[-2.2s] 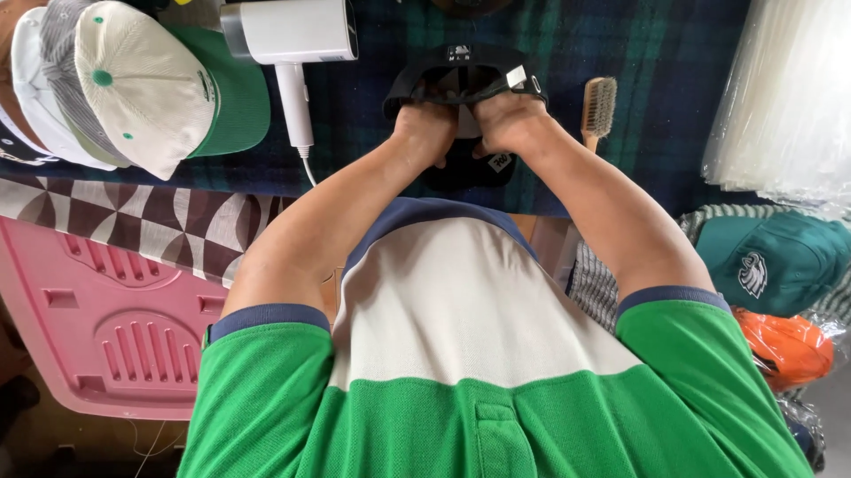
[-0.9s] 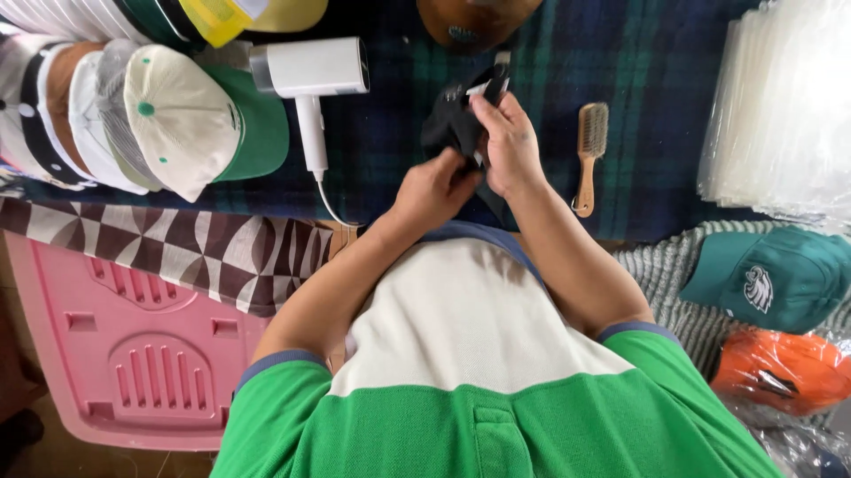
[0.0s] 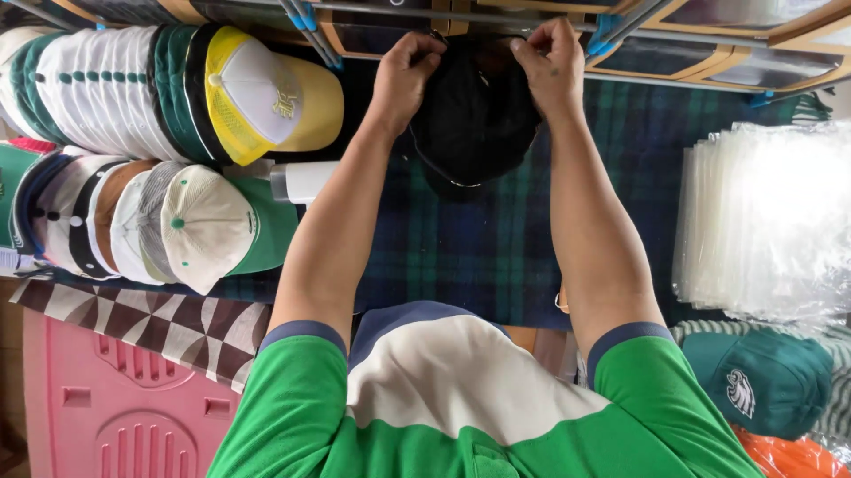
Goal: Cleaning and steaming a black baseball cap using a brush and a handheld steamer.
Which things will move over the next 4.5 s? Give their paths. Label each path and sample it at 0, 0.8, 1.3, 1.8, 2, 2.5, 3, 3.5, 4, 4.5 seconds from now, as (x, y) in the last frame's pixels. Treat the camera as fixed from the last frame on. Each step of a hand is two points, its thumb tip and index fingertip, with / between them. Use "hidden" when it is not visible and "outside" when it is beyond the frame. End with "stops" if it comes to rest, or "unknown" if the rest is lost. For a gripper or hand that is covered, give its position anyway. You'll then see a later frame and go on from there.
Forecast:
black baseball cap with gold logo: (473, 117) (469, 134) (456, 210) (451, 203) (453, 200) (454, 198) (447, 215) (451, 198) stops
wooden bristle brush: (562, 300) (562, 300) (562, 300) (562, 300) (562, 300) (562, 300) (562, 300) (562, 300) (563, 248) (540, 239)
brown dome-shaped cap mold: (492, 60) (470, 113) (456, 145) hidden hidden hidden hidden hidden hidden hidden
left hand: (437, 58)/(443, 51) (408, 105)/(414, 83) (398, 181)/(383, 150) (365, 178)/(379, 177) (410, 236)/(397, 215) (410, 234)/(402, 218) (438, 162)/(442, 136) (388, 187)/(394, 163) (402, 230)/(402, 224) (423, 257)/(418, 247)
right hand: (517, 43)/(533, 44) (535, 92)/(520, 83) (511, 168)/(517, 143) (535, 171)/(521, 160) (491, 240)/(498, 222) (491, 237)/(499, 225) (486, 166)/(482, 142) (517, 169)/(491, 159) (563, 237)/(595, 228) (550, 240)/(570, 231)

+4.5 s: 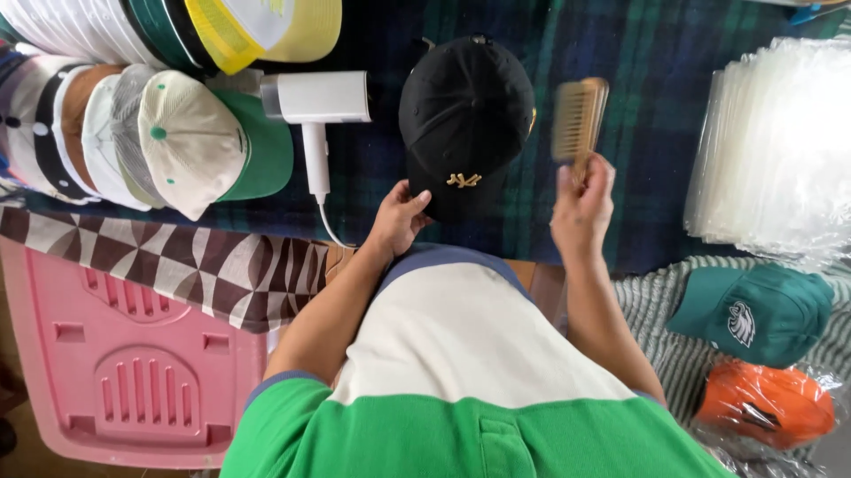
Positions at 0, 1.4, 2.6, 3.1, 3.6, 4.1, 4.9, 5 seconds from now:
wooden bristle brush: (580, 135) (529, 52) (549, 59) (549, 63) (542, 135) (508, 103) (489, 118) (544, 121)
left hand: (429, 193)/(424, 183) (418, 95)/(408, 63) (439, 51)/(438, 33) (437, 48)/(438, 34) (427, 48)/(427, 35) (429, 53)/(430, 40) (428, 52)/(431, 42) (422, 50)/(425, 41)
right hand: (570, 167)/(593, 156) (557, 80)/(554, 73) (558, 105)/(566, 79) (563, 114)/(565, 91) (546, 156)/(543, 147) (523, 146)/(525, 117) (511, 162)/(513, 133) (549, 162)/(560, 138)

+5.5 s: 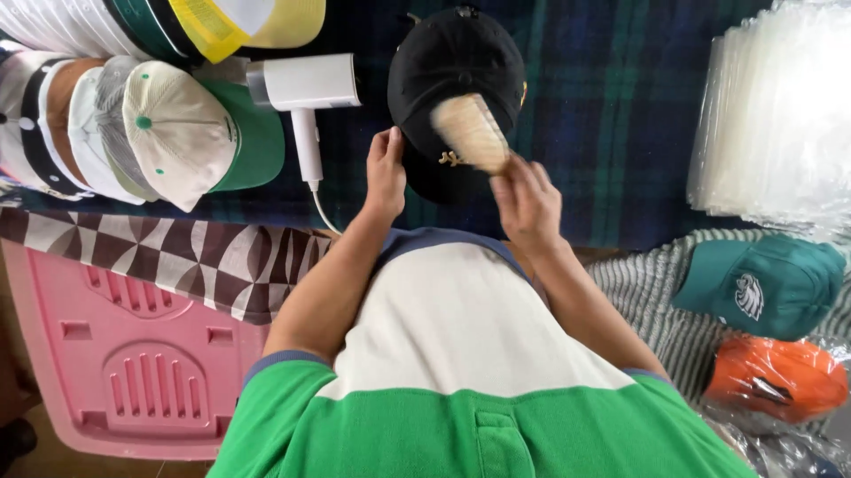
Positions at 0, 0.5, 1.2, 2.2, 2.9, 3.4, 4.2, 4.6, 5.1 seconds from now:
wooden bristle brush: (476, 138) (521, 147) (538, 89) (572, 37) (445, 27) outside (371, 62) (371, 129) (396, 99)
left hand: (392, 130)/(404, 134) (386, 131)/(399, 147) (420, 61)/(412, 25) (440, 80)/(438, 63) (419, 55)/(406, 70) outside/(376, 12) (361, 97)/(346, 120) (362, 147)/(361, 169) (383, 136)/(382, 147)
right hand: (494, 177)/(505, 156) (530, 180)/(535, 162) (546, 126)/(540, 118) (562, 101)/(557, 89) (462, 117)/(458, 104) (462, 119)/(459, 106) (464, 115)/(461, 104) stops

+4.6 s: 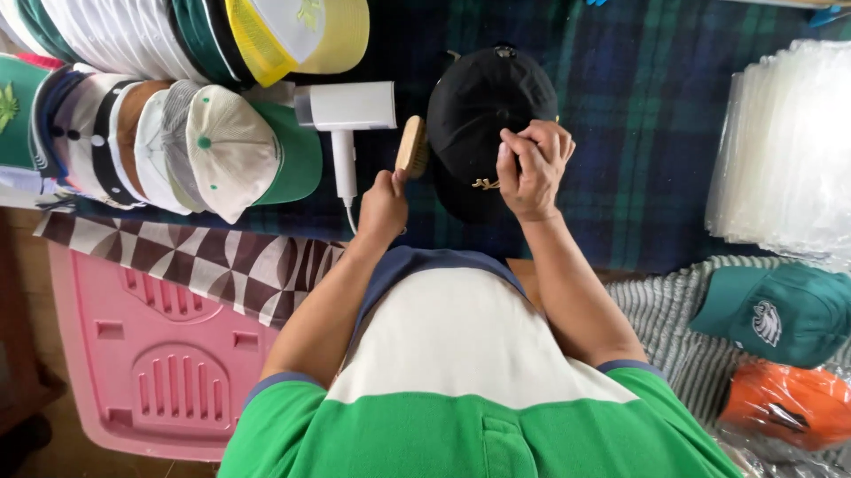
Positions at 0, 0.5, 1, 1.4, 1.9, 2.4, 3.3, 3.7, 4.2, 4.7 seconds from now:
black baseball cap with gold logo: (487, 127) (493, 130) (497, 131) (494, 132) (491, 125) (493, 127) (487, 145) (489, 150) (493, 140) (487, 140)
wooden bristle brush: (411, 153) (438, 127) (471, 51) (519, 32) (462, 25) (413, 103) (539, 65) (486, 127) (446, 123) (414, 164)
left hand: (402, 169)/(398, 189) (425, 161)/(422, 170) (445, 61)/(425, 90) (499, 19)/(474, 49) (437, 31)/(419, 57) (438, 119)/(440, 136) (537, 59)/(493, 69) (467, 158)/(446, 162) (431, 156)/(427, 170) (407, 191)/(410, 205)
right hand: (505, 143)/(502, 133) (505, 140)/(503, 135) (509, 154)/(523, 140) (513, 152)/(557, 114) (506, 152)/(562, 109) (547, 124)/(556, 95) (535, 141)/(551, 110) (532, 144)/(553, 112) (531, 108)/(540, 79) (534, 107)/(541, 77)

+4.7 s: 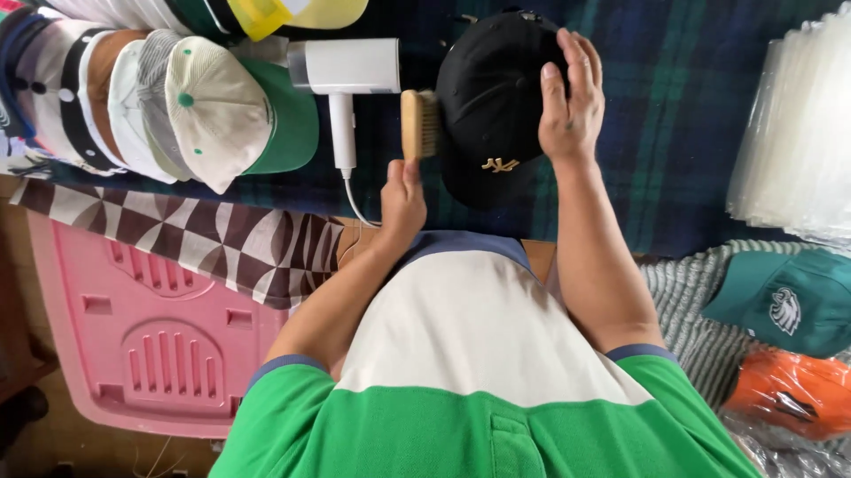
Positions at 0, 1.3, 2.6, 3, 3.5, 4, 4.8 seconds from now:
wooden bristle brush: (416, 134) (457, 77) (460, 143) (586, 29) (618, 101) (447, 181) (578, 176)
left hand: (409, 163)/(412, 180) (428, 105)/(421, 132) (451, 175)/(441, 159) (447, 171)/(441, 157) (452, 171)/(447, 157) (393, 158)/(442, 172) (440, 162)/(445, 165)
right hand: (553, 67)/(562, 34) (561, 65)/(569, 35) (491, 172)/(484, 137) (599, 60)/(602, 31) (613, 148)/(632, 133) (469, 211)/(472, 189) (592, 200)/(601, 190)

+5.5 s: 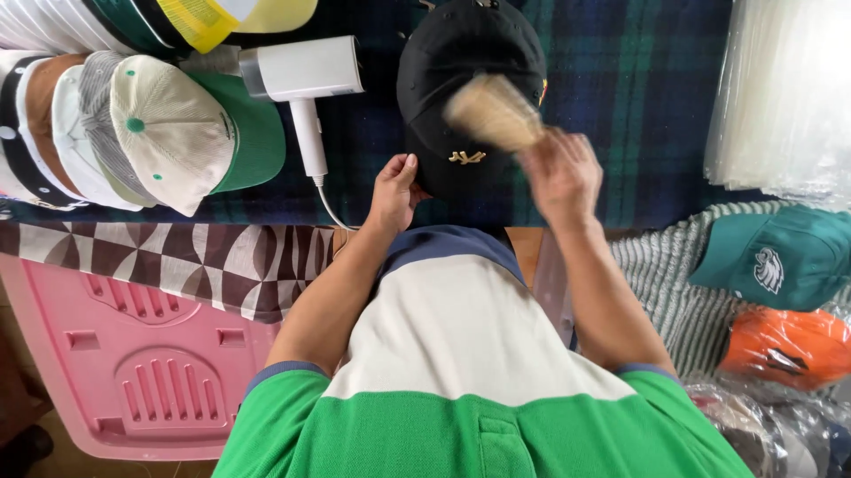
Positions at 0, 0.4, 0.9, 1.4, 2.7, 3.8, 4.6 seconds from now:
wooden bristle brush: (500, 117) (580, 103) (594, 61) hidden (591, 109) stops
white handheld steamer: (302, 76) (302, 76) (302, 76) (302, 76) (303, 58) outside outside
left hand: (414, 158)/(419, 163) (413, 160)/(419, 163) (411, 157)/(415, 162) (411, 66)/(396, 21) (335, 109)/(324, 89) (465, 17)/outside (405, 20)/(391, 11)
right hand: (526, 147)/(532, 139) (580, 136)/(570, 148) (589, 91)/(598, 102) (568, 72)/(577, 38) (479, 101)/(533, 44) (460, 95)/(549, 45) (510, 83)/(546, 41)

